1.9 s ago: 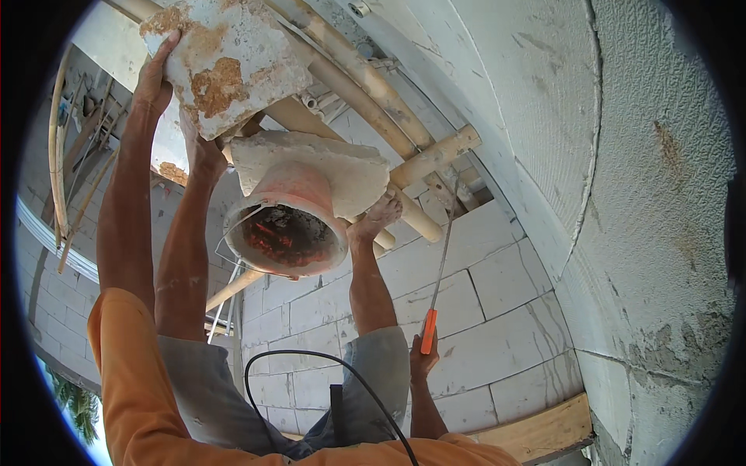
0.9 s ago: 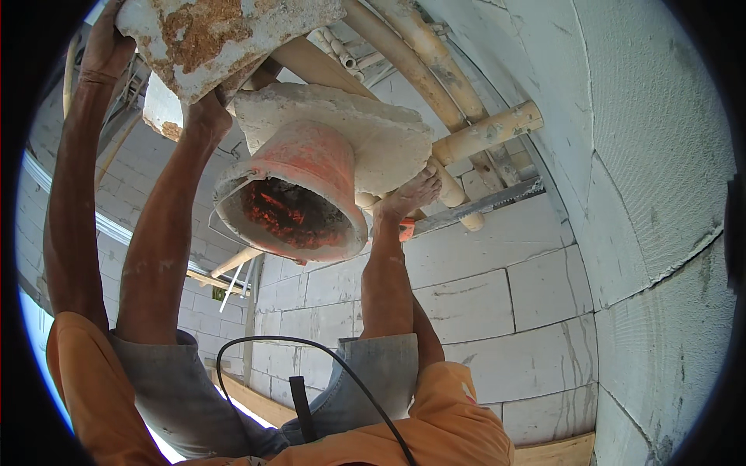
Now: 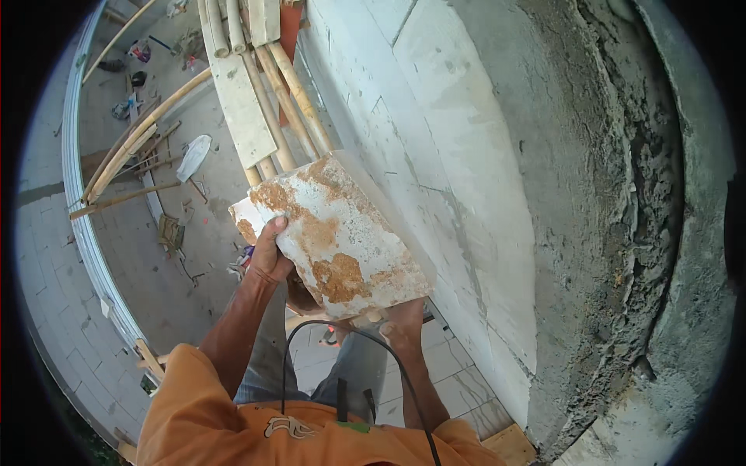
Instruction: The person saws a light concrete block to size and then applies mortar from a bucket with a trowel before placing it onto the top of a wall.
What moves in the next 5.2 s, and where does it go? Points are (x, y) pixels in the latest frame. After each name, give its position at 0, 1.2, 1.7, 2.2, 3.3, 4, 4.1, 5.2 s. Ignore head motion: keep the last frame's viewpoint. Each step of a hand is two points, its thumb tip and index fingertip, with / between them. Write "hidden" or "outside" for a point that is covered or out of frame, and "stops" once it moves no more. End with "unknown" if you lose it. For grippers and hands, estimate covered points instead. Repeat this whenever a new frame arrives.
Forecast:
white concrete block with brown stains: (336, 239) (429, 272) hidden hidden hidden (304, 215) (302, 210) (308, 204)
left hand: (281, 218)/(300, 203) (212, 308)/(277, 181) unknown
right hand: (385, 320)/(407, 266) (513, 437)/(582, 307) unknown

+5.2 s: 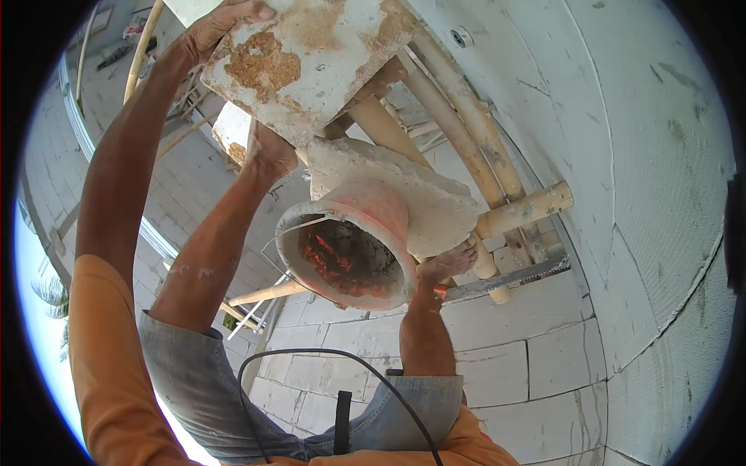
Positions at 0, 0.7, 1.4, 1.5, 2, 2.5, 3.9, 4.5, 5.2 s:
white concrete block with brown stains: (309, 61) (310, 46) (279, 54) (273, 54) (281, 63) (311, 69) (326, 58) (325, 54) (324, 52)
hand saw with orange handle: (495, 281) (498, 281) (496, 282) (494, 279) (496, 282) (497, 283) (437, 102) (412, 78) (351, 21)
left hand: (268, 12)/(287, 8) (266, 7)/(279, 7) outside outside (243, 8)/(254, 9) (285, 38)/(274, 4) (327, 4)/(301, 7) stops
right hand: (457, 232)/(467, 234) (459, 236)/(471, 238) (460, 239)/(473, 237) (458, 238)/(471, 235) (460, 241)/(472, 238) (454, 235)/(470, 233) (474, 326)/(529, 264) (454, 348)/(526, 267) (375, 213)/(421, 76)

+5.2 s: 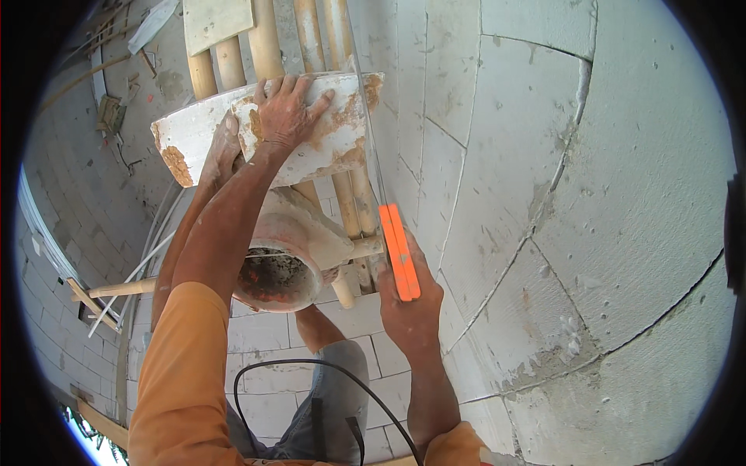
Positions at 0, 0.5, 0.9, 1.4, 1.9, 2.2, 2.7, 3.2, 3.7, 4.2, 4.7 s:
hand saw with orange handle: (380, 186) (371, 152) (367, 164) (364, 177) (381, 230) (366, 162) (364, 227) (378, 256) (375, 197) (366, 180) (363, 215)
left hand: (330, 95)/(310, 79) (324, 94)/(305, 78) (326, 92)/(308, 76) (321, 99)/(302, 83) (332, 101)/(312, 85) (332, 103)/(312, 86) (323, 106)/(306, 87) (321, 102)/(304, 82) (325, 102)/(310, 84) (323, 99)/(307, 81) (314, 101)/(298, 84)
right hand: (382, 280)/(404, 241) (364, 255)/(386, 218) (360, 269)/(381, 230) (368, 280)/(385, 240) (389, 322)/(402, 294) (368, 276)/(386, 248) (367, 308)/(386, 276) (378, 330)/(404, 298) (372, 292)/(399, 262) (365, 271)/(384, 243) (363, 303)/(386, 277)

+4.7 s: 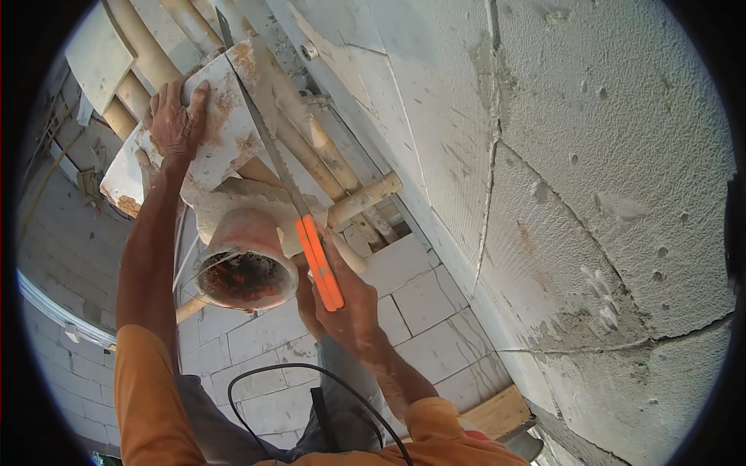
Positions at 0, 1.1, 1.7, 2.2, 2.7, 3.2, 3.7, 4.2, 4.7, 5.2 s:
hand saw with orange handle: (289, 184) (307, 194) (278, 167) (302, 217) (316, 236) (307, 197) (301, 166) (365, 265) (324, 188) (378, 273)
right hand: (326, 285)/(338, 248) (336, 291)/(350, 255) (313, 269)/(331, 227) (331, 285)/(338, 247) (339, 300)/(348, 267) (332, 294)/(346, 258) (324, 262)/(337, 233) (380, 331)/(390, 304) (356, 268)/(362, 235) (375, 343)/(386, 325)

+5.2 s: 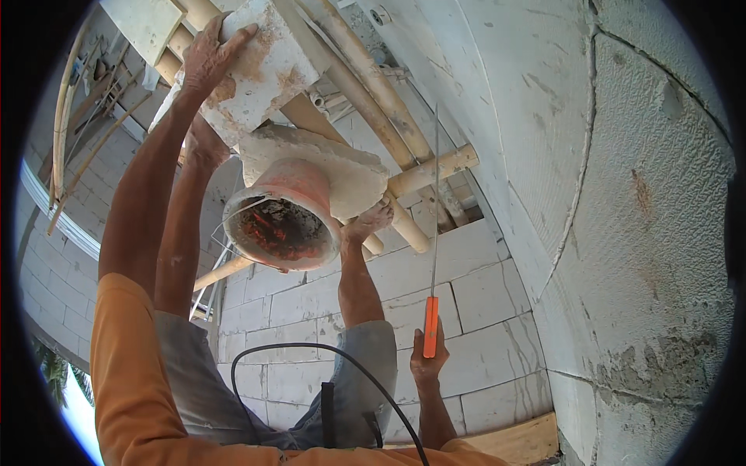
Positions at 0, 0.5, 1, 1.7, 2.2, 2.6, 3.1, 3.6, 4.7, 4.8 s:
white concrete block with brown stains: (256, 68) (224, 89) (216, 95) (248, 88) (190, 90) hidden hidden hidden hidden hidden
hand saw with orange handle: (434, 250) (396, 262) (395, 242) (394, 245) (394, 245) (394, 245) hidden hidden hidden hidden
left hand: (246, 31)/(228, 17) (238, 17)/outside (220, 121)/(229, 101) (250, 73)/(256, 23) (107, 100)/(125, 42) unknown
right hand: (415, 332)/(431, 313) (358, 197)/(376, 196) (366, 199)/(382, 199) (387, 266)/(394, 255) (436, 270)/(448, 252) unknown

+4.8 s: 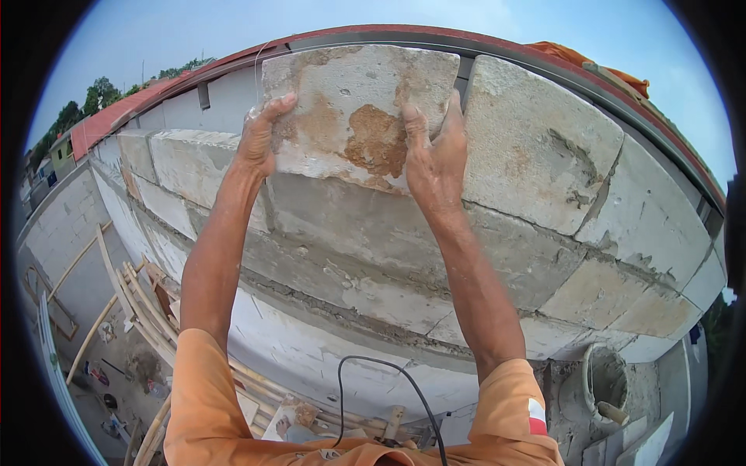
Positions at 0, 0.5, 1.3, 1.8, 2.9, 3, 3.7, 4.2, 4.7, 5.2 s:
white concrete block with brown stains: (356, 116) (369, 109) (388, 115) (394, 114) (393, 114) (392, 114) (390, 113) (392, 117) (391, 117) (381, 115)
left hand: (291, 99)/(303, 94) (313, 92)/(318, 87) (329, 90)/(330, 86) (331, 116)/(322, 109) (349, 127)/(347, 100) (346, 127)/(345, 101) (342, 124)/(336, 107) (341, 123)/(333, 115) (338, 126)/(322, 117) (331, 124)/(318, 116)
right hand: (403, 110)/(450, 97) (411, 124)/(447, 92) (455, 214)/(459, 190) (477, 233)/(484, 213) (425, 185)/(440, 166) (424, 185)/(438, 163) (423, 187)/(435, 163) (453, 228)/(456, 208) (458, 293)/(465, 276) (458, 307)/(465, 292)

